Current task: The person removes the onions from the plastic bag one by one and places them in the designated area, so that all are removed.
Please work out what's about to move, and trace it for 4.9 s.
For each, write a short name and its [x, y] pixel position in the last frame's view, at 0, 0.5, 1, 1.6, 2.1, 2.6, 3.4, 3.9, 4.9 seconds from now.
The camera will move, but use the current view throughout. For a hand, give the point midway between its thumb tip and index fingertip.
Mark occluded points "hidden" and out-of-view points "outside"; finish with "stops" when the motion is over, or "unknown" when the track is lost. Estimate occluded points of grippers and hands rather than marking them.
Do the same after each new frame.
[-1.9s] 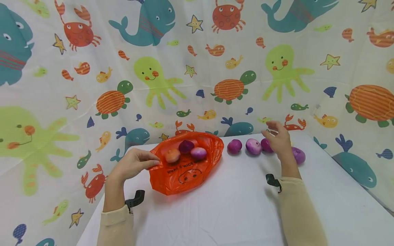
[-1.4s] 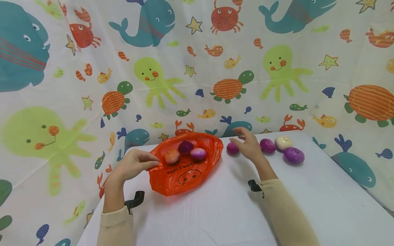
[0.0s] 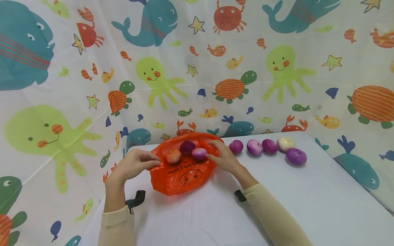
light purple onion: [199, 154] [199, 154] [199, 154] [198, 154] [198, 157] [199, 159] [200, 155] [217, 144] [254, 142]
right hand: [203, 149] [196, 150] [195, 150] [192, 154] [191, 158] [192, 160] [193, 157] [210, 146] [247, 142]

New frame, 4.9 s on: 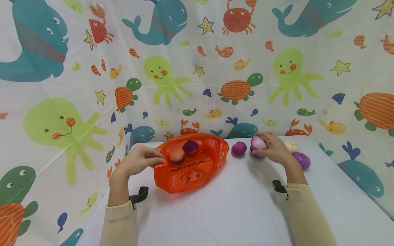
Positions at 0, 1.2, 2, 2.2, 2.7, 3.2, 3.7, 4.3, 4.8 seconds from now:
light purple onion: [259, 143] [274, 152] [276, 157] [277, 158] [277, 158] [281, 160] stops
right hand: [252, 144] [267, 153] [269, 158] [269, 160] [270, 161] [272, 161] [273, 161] [271, 159] [246, 145]

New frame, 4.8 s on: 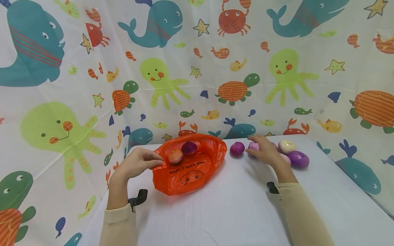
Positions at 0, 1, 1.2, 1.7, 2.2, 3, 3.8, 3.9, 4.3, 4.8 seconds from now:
dark purple onion: [189, 148] [189, 148] [189, 148] [187, 148] [187, 149] [189, 152] [194, 150] [196, 150] [203, 149] [209, 151]
right hand: [244, 145] [190, 151] [186, 149] [183, 151] [182, 152] [183, 155] [187, 152] [189, 152] [195, 151] [203, 153]

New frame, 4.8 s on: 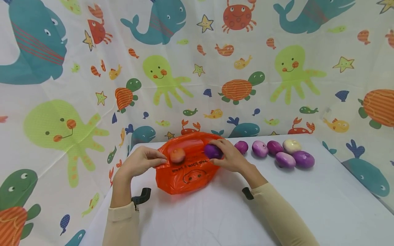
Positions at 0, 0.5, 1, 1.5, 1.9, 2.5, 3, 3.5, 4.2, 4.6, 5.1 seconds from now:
dark purple onion: [213, 151] [228, 150] [243, 153] [256, 158] [262, 160] [263, 162] [267, 162] stops
right hand: [206, 152] [222, 152] [237, 156] [250, 160] [255, 162] [258, 164] [248, 156] [210, 152] [181, 153] [176, 157] [173, 160]

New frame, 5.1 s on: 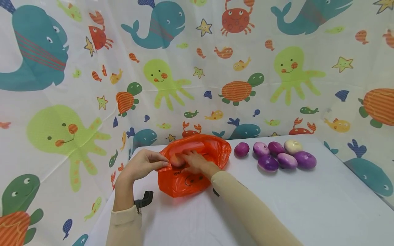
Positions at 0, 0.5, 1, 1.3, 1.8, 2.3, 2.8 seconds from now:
cream white onion: [178, 160] [179, 164] [185, 164] [195, 159] [232, 148] [245, 159] hidden
right hand: [174, 163] [172, 167] [177, 168] [187, 162] [223, 151] [238, 161] unknown

